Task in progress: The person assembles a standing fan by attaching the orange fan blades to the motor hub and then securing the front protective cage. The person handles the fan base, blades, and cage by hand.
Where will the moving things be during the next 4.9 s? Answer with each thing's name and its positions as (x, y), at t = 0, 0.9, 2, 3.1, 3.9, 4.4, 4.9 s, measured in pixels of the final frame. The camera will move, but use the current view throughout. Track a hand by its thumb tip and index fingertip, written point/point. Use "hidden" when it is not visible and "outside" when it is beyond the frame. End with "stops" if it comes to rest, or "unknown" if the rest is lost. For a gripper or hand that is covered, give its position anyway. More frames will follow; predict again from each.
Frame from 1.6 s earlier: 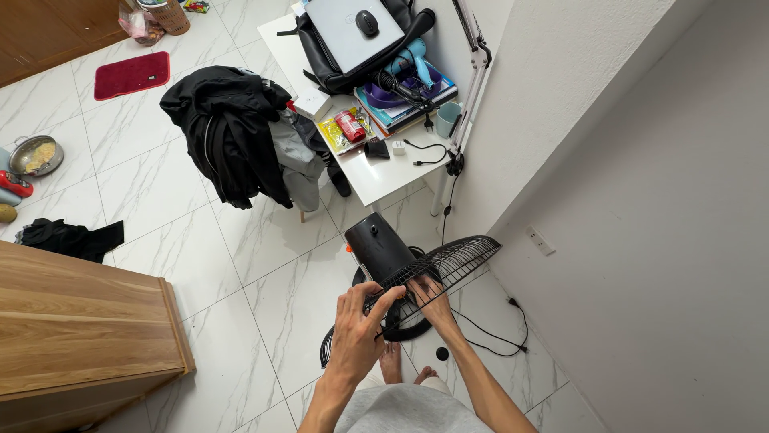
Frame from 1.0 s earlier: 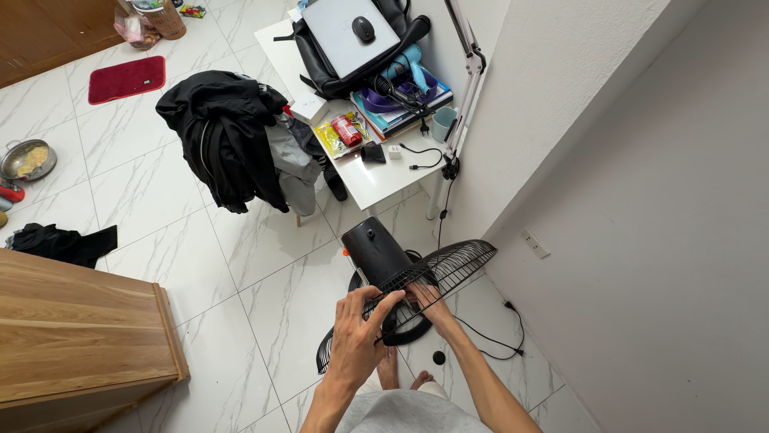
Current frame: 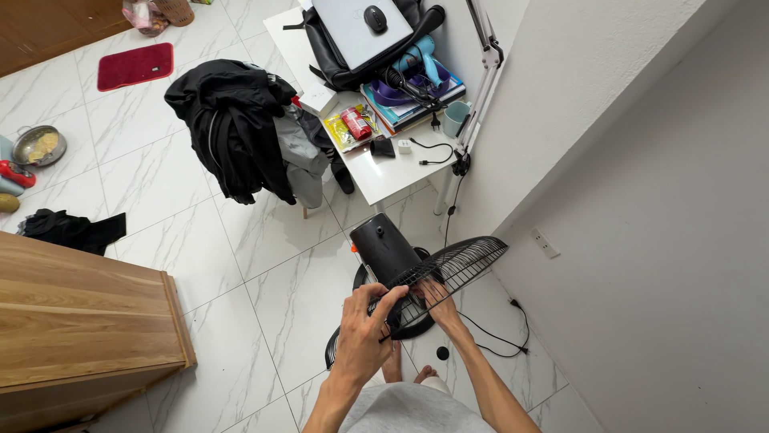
left hand: (380, 333)/(402, 289) (380, 329)/(404, 286) (385, 335)/(406, 288) (393, 341)/(398, 297) (389, 339)/(401, 292) (394, 339)/(403, 296) (398, 330)/(394, 282)
right hand: (420, 285)/(416, 281) (423, 275)/(413, 285) (430, 295)/(414, 303) (418, 299)/(409, 284) (411, 300)/(407, 292) (418, 299)/(407, 287) (405, 292)/(411, 286)

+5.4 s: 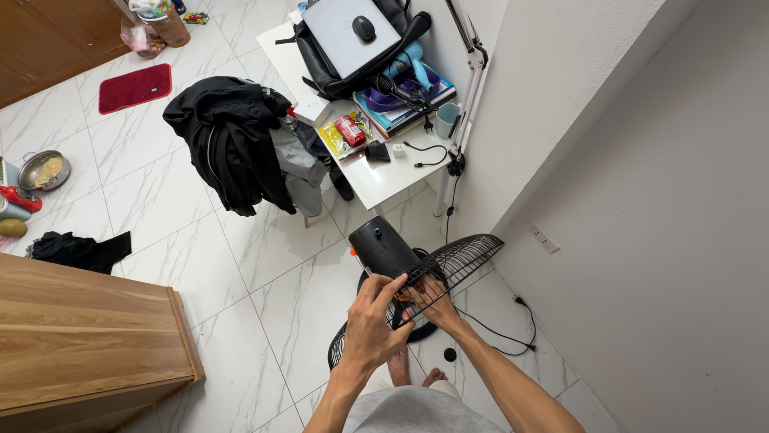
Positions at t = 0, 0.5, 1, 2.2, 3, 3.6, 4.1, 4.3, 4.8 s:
left hand: (408, 320)/(404, 277) (411, 318)/(409, 274) (425, 317)/(419, 270) (407, 319)/(404, 274) (399, 334)/(399, 284) (402, 331)/(403, 281) (406, 327)/(408, 278) stops
right hand: (412, 293)/(404, 283) (408, 292)/(412, 284) (409, 304)/(410, 283) (411, 290)/(404, 282) (411, 296)/(416, 286) (421, 280)/(403, 283) (418, 286)/(414, 283) (423, 280)/(408, 287) (415, 289)/(415, 282)

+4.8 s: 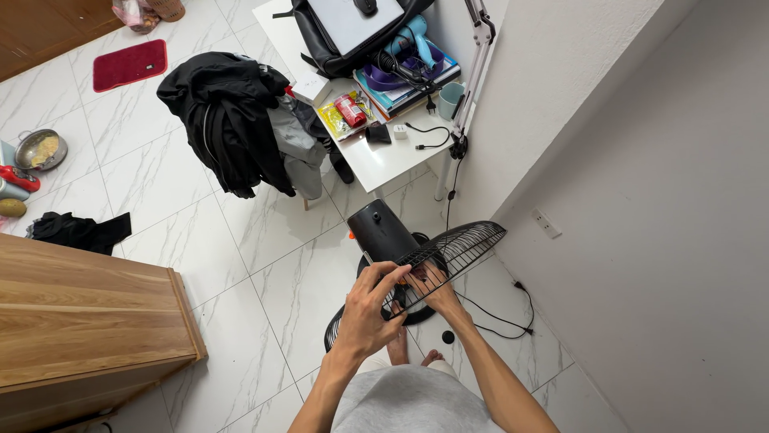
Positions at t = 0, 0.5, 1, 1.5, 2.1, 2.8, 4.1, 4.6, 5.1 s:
left hand: (401, 315)/(407, 268) (400, 316)/(407, 270) (400, 313)/(408, 269) (404, 316)/(411, 271) (406, 314)/(415, 271) (406, 315)/(417, 271) (374, 321)/(394, 277) (378, 317)/(394, 278) (381, 322)/(395, 280)

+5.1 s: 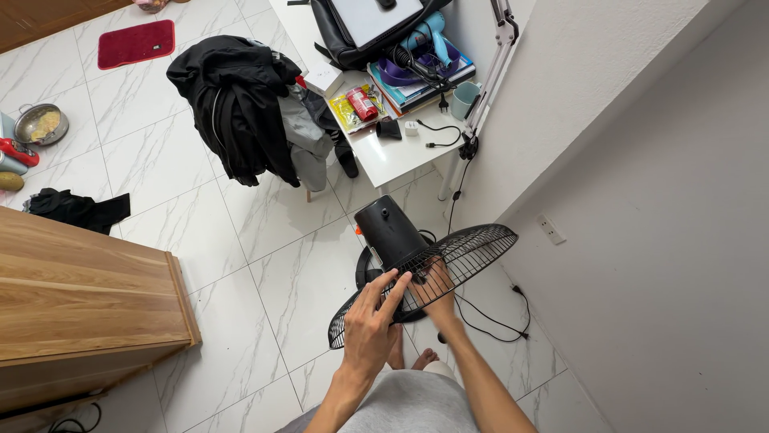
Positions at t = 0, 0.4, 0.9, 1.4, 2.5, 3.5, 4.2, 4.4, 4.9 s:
black wire rear fan cage: (423, 274) (425, 271) (427, 272) (426, 272) (426, 280) (429, 270) (428, 262) stops
black plastic locking nut: (421, 277) (422, 274) (423, 271) (422, 269) (433, 287) (498, 265) (509, 226) (505, 223) (505, 212)
left hand: (388, 314)/(406, 273) (393, 307)/(410, 274) (383, 318)/(386, 275) (360, 313)/(375, 281) (361, 328)/(385, 298) (354, 319)/(371, 290) (347, 303)/(363, 277) (346, 302)/(363, 273) (351, 316)/(363, 284)
right hand: (411, 281)/(417, 266) (410, 278)/(425, 262) (413, 276)/(420, 263) (409, 282)/(424, 265) (418, 291)/(439, 273) (484, 258)/(512, 244) (496, 219)/(500, 214) (493, 213)/(499, 212) (492, 206)/(498, 200)

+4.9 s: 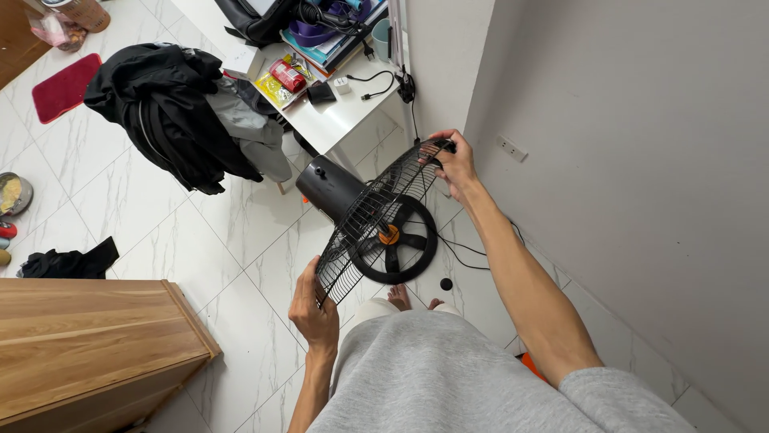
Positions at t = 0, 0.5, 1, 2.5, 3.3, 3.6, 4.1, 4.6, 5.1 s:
black plastic locking nut: (445, 149) (445, 156) (439, 152) (432, 147) (440, 152) (442, 153) (444, 154) (431, 220) (409, 243)
left hand: (316, 291)/(315, 257) (319, 278)/(318, 256) (302, 275)/(303, 245) (300, 277)/(295, 260) (315, 267)/(300, 247) (351, 235)/(350, 193) (358, 240)/(366, 190) stops
right hand: (430, 147)/(434, 139) (431, 153)/(435, 145) (426, 145)/(433, 140) (411, 141)/(425, 138) (425, 146)/(434, 140) (426, 145)/(436, 141) (425, 147)/(435, 142) (446, 202)/(432, 197) (400, 238)/(405, 230)

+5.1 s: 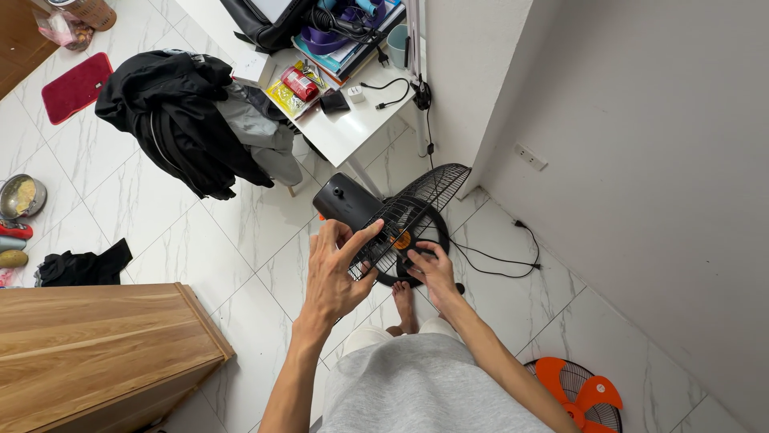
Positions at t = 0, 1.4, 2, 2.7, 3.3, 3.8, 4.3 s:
black plastic locking nut: (419, 259) (397, 244) (399, 242) (394, 247) stops
right hand: (411, 254)/(415, 244) (384, 239)/(387, 244) (380, 248)/(397, 236) (399, 229)/(384, 253) (400, 232)/(385, 252) (397, 230)/(392, 238) (400, 230)/(385, 248)

